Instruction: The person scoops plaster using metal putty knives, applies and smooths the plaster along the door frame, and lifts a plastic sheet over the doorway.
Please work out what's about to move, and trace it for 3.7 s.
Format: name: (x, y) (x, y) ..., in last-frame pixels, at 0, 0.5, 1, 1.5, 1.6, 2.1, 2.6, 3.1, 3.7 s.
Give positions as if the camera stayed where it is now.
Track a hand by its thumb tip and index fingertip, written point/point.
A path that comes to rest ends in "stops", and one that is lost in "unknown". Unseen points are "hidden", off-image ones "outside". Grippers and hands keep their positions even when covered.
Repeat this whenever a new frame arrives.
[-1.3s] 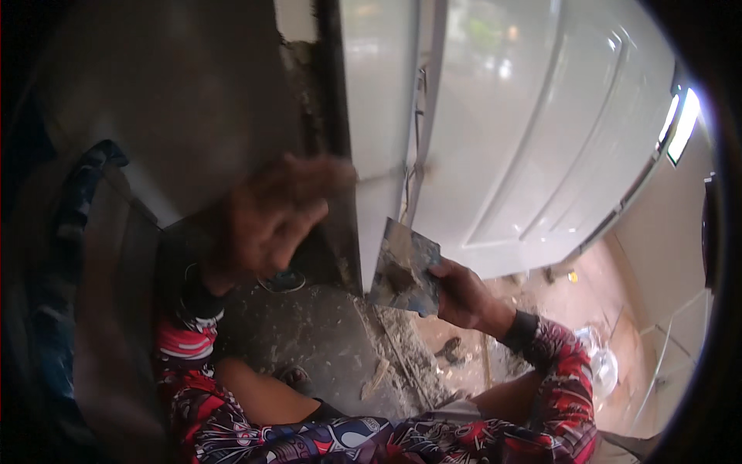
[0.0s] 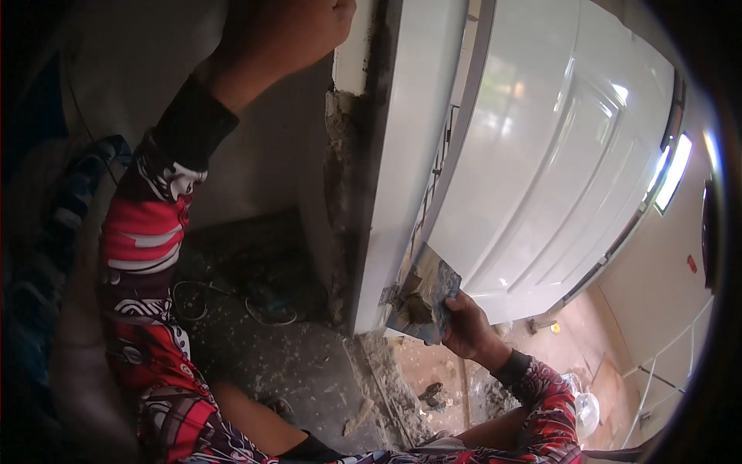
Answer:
plaster-covered metal putty knife: (422, 295) (430, 293) (429, 291) (428, 294) (428, 297) (349, 296) (353, 311) (334, 315) (341, 315)
bare metal putty knife: hidden (391, 27) (393, 86) (376, 173) (357, 171) (311, 316) (297, 318) (272, 283) (270, 292)
left hand: outside (342, 43)/(352, 37) (354, 100)/(393, 79) (337, 182)/(365, 159) (330, 194)/(355, 171) (287, 327)/(304, 314) (276, 331)/(288, 319) (254, 317)/(265, 297) (259, 305)/(260, 302)
right hand: (451, 300)/(430, 282) (457, 298)/(438, 285) (455, 297)/(436, 280) (456, 298)/(437, 282) (459, 303)/(438, 288) (354, 323)/(345, 316) (361, 320)/(355, 309) (362, 307)/(354, 304) (367, 309)/(357, 309)

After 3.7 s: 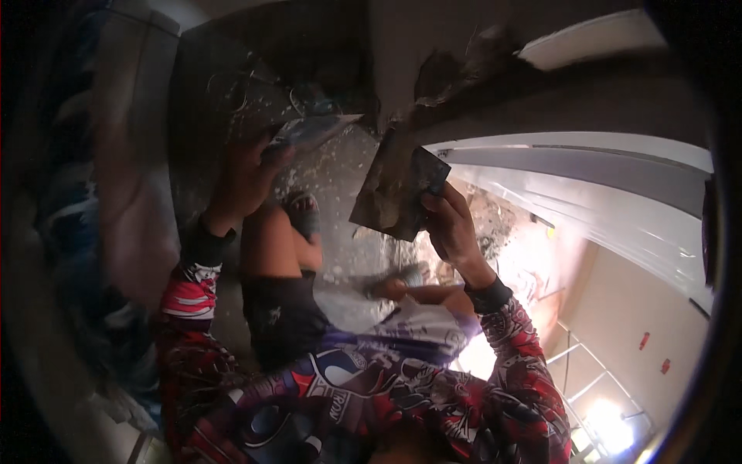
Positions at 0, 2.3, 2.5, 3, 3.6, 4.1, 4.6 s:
plaster-covered metal putty knife: (399, 186) outside (381, 125) (465, 53) outside outside (540, 33)
left hand: (296, 157)/(297, 142) outside (477, 62)/(484, 75) unknown
right hand: (433, 200)/(420, 184) outside (387, 156)/(382, 149) (497, 98)/(484, 90) outside (477, 16)/(459, 12) (552, 56)/(547, 53)

